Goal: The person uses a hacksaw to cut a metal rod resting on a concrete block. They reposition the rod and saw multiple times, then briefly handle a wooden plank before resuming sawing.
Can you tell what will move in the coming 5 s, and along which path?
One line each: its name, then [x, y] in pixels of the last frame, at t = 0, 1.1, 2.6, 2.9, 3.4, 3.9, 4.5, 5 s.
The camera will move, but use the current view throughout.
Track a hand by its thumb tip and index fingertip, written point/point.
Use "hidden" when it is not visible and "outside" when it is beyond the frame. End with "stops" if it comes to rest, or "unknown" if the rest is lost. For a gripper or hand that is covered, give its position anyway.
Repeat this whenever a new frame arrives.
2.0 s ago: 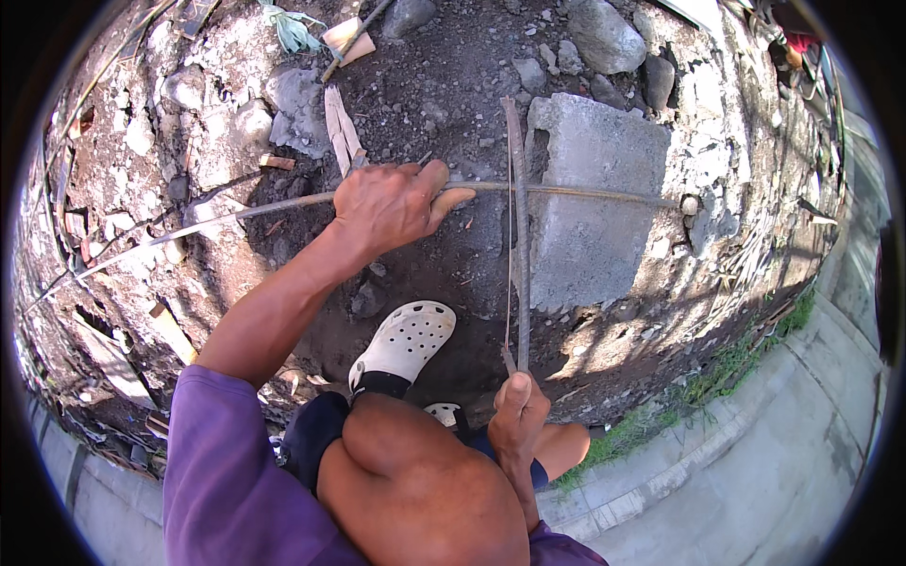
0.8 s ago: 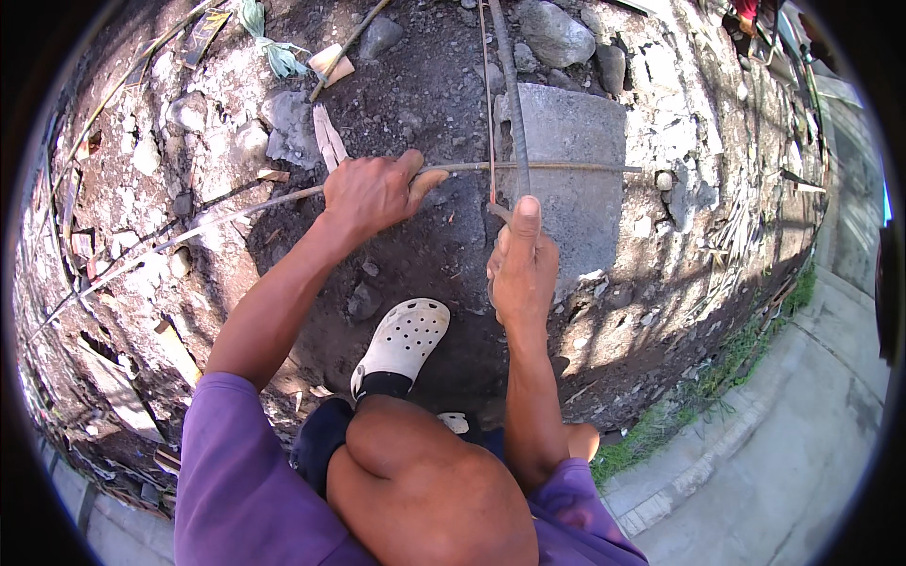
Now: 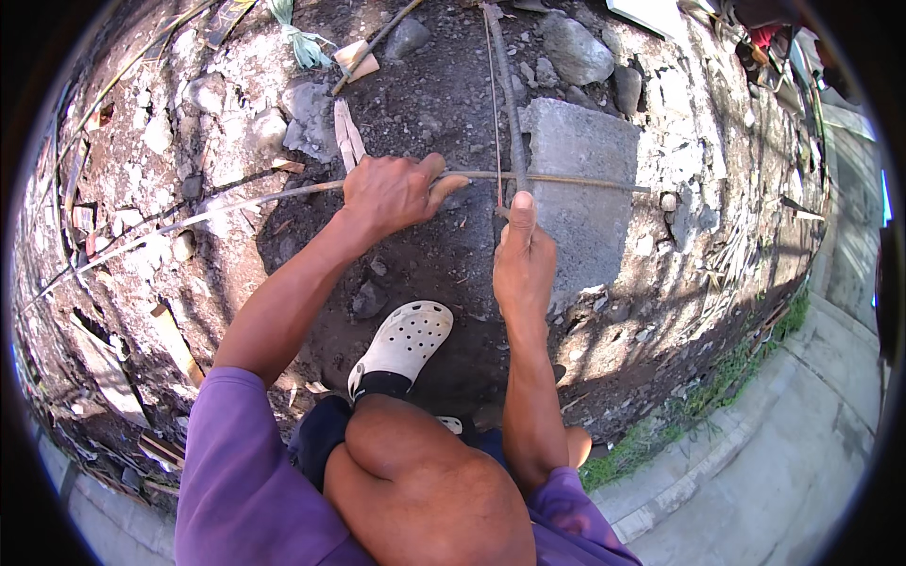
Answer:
hacksaw with bent metal frame: [508, 106] [512, 127] [502, 129] [620, 185] [636, 308] [611, 318] stops
long steel rebar rod: [337, 184] [341, 187] [336, 187] [339, 181] [325, 273] [347, 352] [319, 323] [330, 319]
left hand: [461, 182]/[424, 178] [459, 186]/[422, 181] [457, 181]/[420, 179] [455, 180]/[419, 177] [415, 266]/[393, 258] [400, 330]/[395, 316] [329, 313]/[302, 308] [318, 309]/[290, 306]
right hand: [521, 196]/[500, 245] [525, 239]/[496, 279] [505, 253]/[493, 285] [588, 346]/[551, 366] [619, 342]/[613, 345] [500, 335]/[520, 312] [500, 309]/[523, 293] [495, 318]/[520, 306]

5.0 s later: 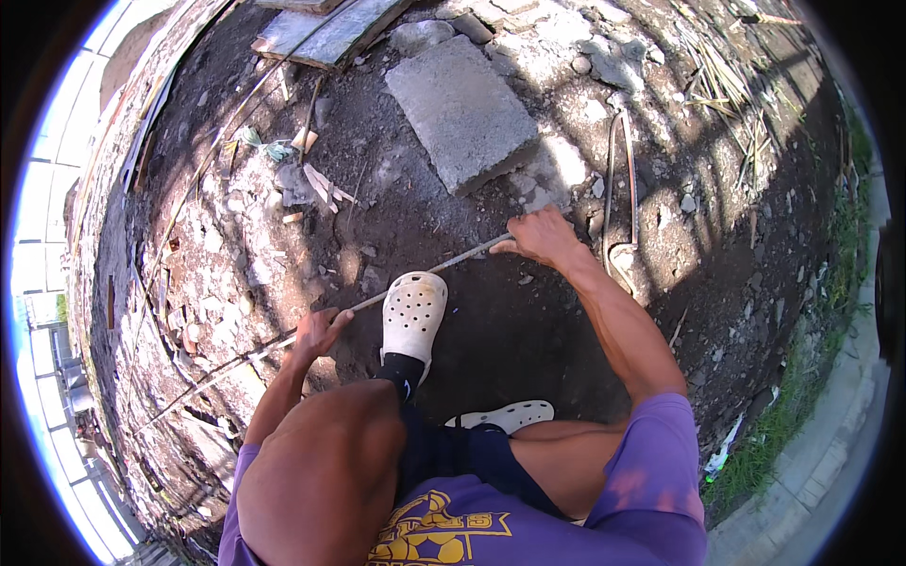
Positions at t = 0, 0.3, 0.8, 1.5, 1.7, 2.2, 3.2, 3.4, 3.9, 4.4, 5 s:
long steel rebar rod: [351, 310] [360, 316] [353, 324] [356, 322] [355, 326] [363, 327] [319, 321] [322, 331] [267, 322] [264, 304] [353, 208]
left hand: [351, 315]/[335, 326] [350, 322]/[336, 333] [352, 326]/[333, 331] [347, 324]/[332, 330] [348, 324]/[331, 334] [352, 325]/[334, 330] [290, 340]/[275, 345] [293, 342]/[278, 348] [228, 340]/[220, 336] [213, 316]/[193, 333] [379, 173]/[347, 207]
right hand: [494, 253]/[525, 237] [489, 270]/[524, 258] [489, 262]/[520, 252] [487, 261]/[522, 255] [485, 270]/[525, 268] [491, 285]/[530, 285] [501, 243]/[565, 281] [511, 264]/[576, 299] [491, 240]/[561, 290] [483, 218]/[562, 267] [558, 158]/[548, 204]

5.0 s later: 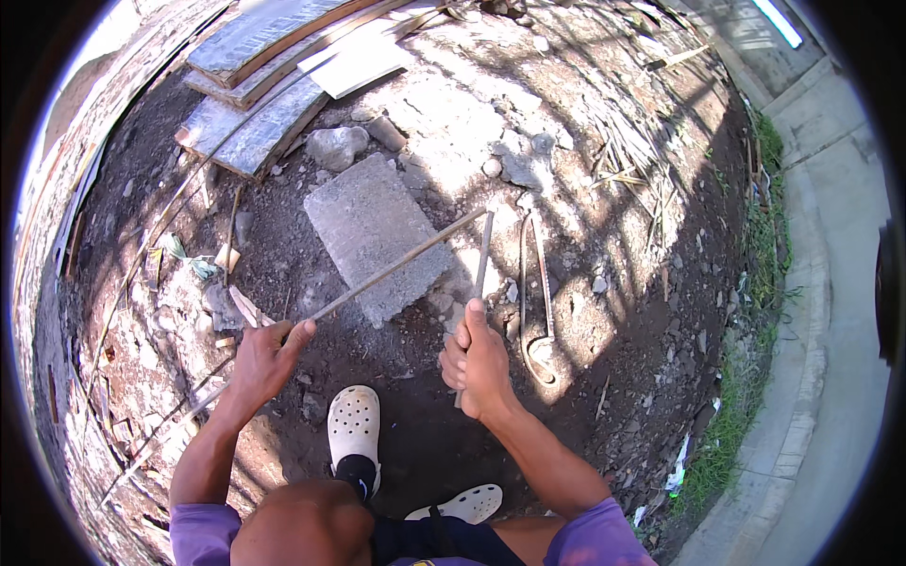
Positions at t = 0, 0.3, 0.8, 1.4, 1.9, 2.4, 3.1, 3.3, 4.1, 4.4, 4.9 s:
long steel rebar rod: [283, 337] [290, 408] [259, 363] [91, 292] [255, 279] [281, 326] [281, 326] [281, 326] [306, 303] [315, 298] [295, 292]
short gray rebar offcut: [474, 304] [556, 381] [698, 224] hidden hidden hidden hidden hidden hidden hidden hidden
short rusty rebar piece: [231, 233] [231, 233] [231, 233] [231, 233] [231, 233] [231, 233] [218, 206] [272, 167] [407, 198] stops
left hand: [311, 324]/[284, 353] [305, 403]/[282, 424] [272, 376]/[256, 397] [92, 305]/[109, 340] [325, 238]/[308, 252] [218, 284]/[213, 278] [215, 226]/[211, 219] [261, 193]/[258, 191] [399, 209]/[398, 201] stops
right hand: [477, 302]/[471, 347] [572, 394]/[579, 409] [735, 237]/[705, 216] [603, 287]/[586, 285] [640, 303]/[624, 305] [598, 296]/[582, 305] [548, 378]/[531, 386] [531, 381]/[514, 389] [501, 357]/[487, 367] [499, 329]/[487, 340] [479, 231]/[473, 236]

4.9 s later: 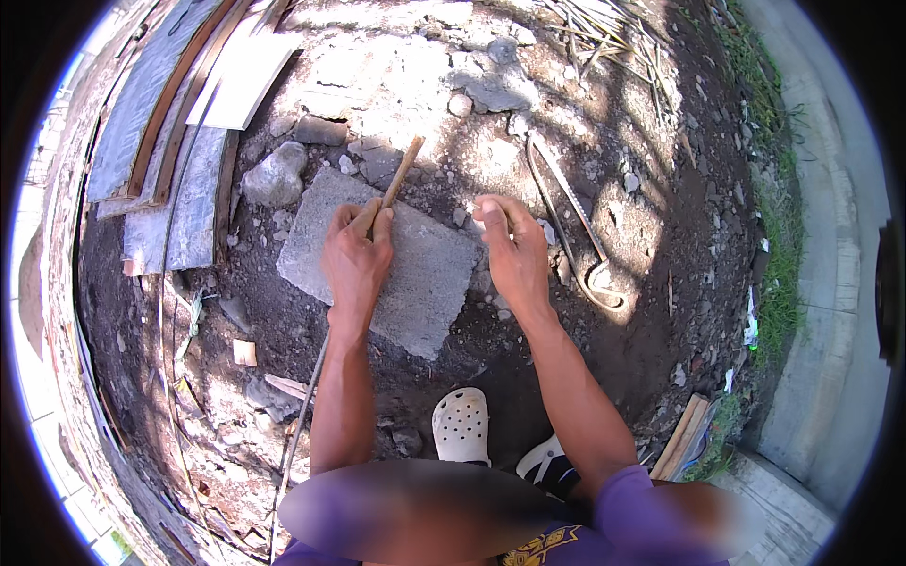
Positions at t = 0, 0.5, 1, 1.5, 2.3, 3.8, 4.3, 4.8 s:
hacksaw with bent metal frame: [572, 222] [572, 222] [572, 222] [572, 222] [600, 253] [371, 302] [369, 309] [375, 311]
long steel rebar rod: [326, 340] [308, 366] [336, 344] [360, 362] [346, 355] [351, 376] stops
short rusty rebar piece: [386, 202] [385, 199] [389, 202] [403, 195] [404, 186] [408, 200] stops
left hand: [383, 214]/[379, 202] [380, 215]/[374, 201] [392, 215]/[387, 203] [406, 219]/[399, 203] [403, 215]/[400, 208] [428, 197]/[431, 194] [425, 196]/[427, 189] [432, 194]/[433, 194]
right hand: [489, 203]/[482, 204] [447, 145]/[442, 149] [507, 144]/[502, 131] [620, 313]/[627, 293] [651, 347]/[654, 339] [469, 365]/[485, 373] [487, 377]/[509, 392] [496, 375]/[519, 391]

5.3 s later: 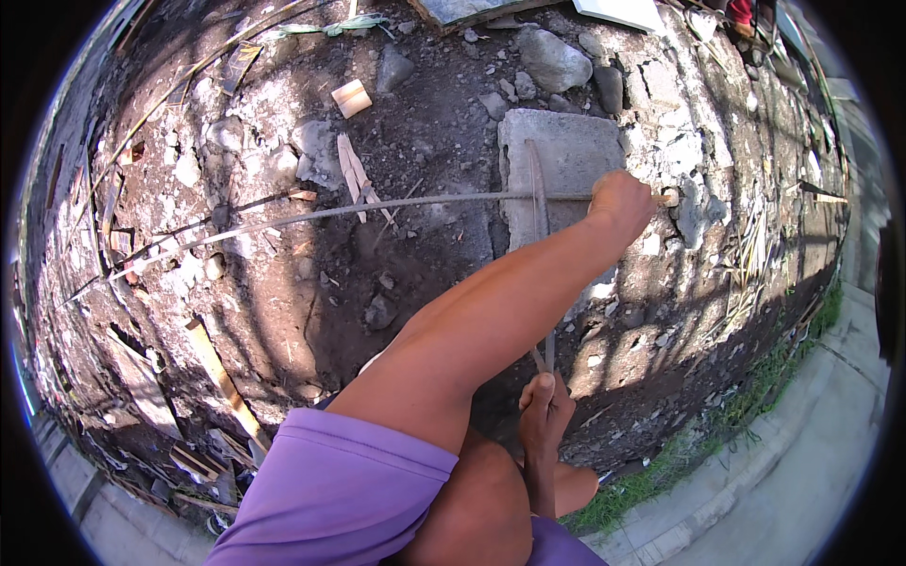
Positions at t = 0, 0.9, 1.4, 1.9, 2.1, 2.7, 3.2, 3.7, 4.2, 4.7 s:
hacksaw with bent metal frame: [542, 238] [536, 219] [536, 217] [534, 219] [537, 202] stops
right hand: [546, 370]/[530, 389] [550, 339]/[526, 361] [548, 340]/[526, 363] [556, 351]/[532, 374] [556, 326]/[531, 353] stops

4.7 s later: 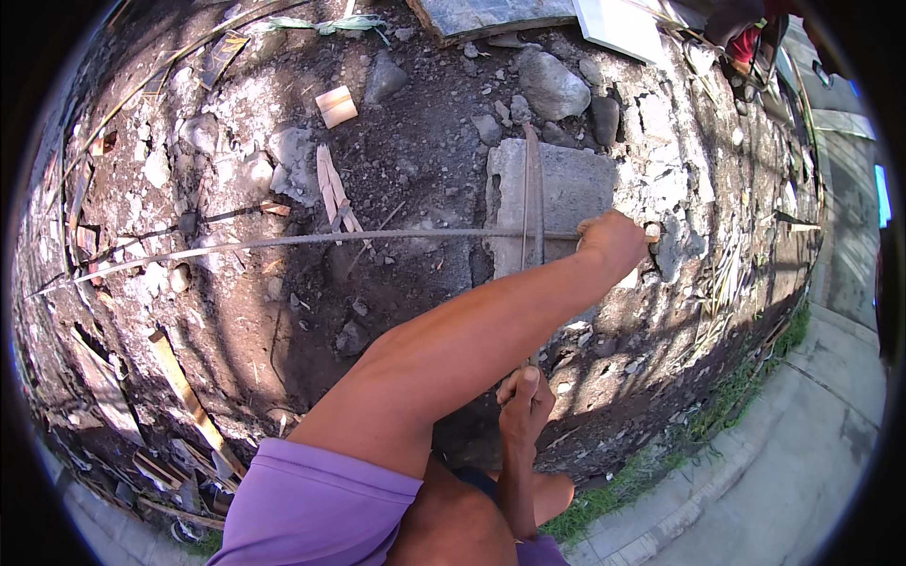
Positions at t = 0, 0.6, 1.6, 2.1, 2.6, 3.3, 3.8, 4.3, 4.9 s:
hacksaw with bent metal frame: [534, 246] [535, 235] [514, 355] [528, 337] [548, 334] [521, 271] [492, 255] stops
long steel rebar rod: [354, 235] [352, 232] [356, 233] [384, 233] [384, 233] [365, 241] [347, 243] [337, 243] [329, 242]
short rusty rebar piece: [589, 236] [589, 234] [585, 234] [433, 48] [428, 70] [424, 92] stops
left hand: [610, 255]/[611, 250] [611, 257]/[610, 254] [617, 250]/[617, 247] [442, 56]/[435, 50] [449, 70]/[444, 47] [453, 232]/[425, 242] [472, 237]/[447, 238] [474, 233]/[451, 238] [477, 233]/[457, 236]
right hand: [533, 369]/[509, 391] [538, 350]/[513, 376] [512, 451]/[499, 463] [512, 459]/[485, 461] [527, 457]/[495, 452] [518, 400]/[494, 413] [498, 367]/[474, 392] stops

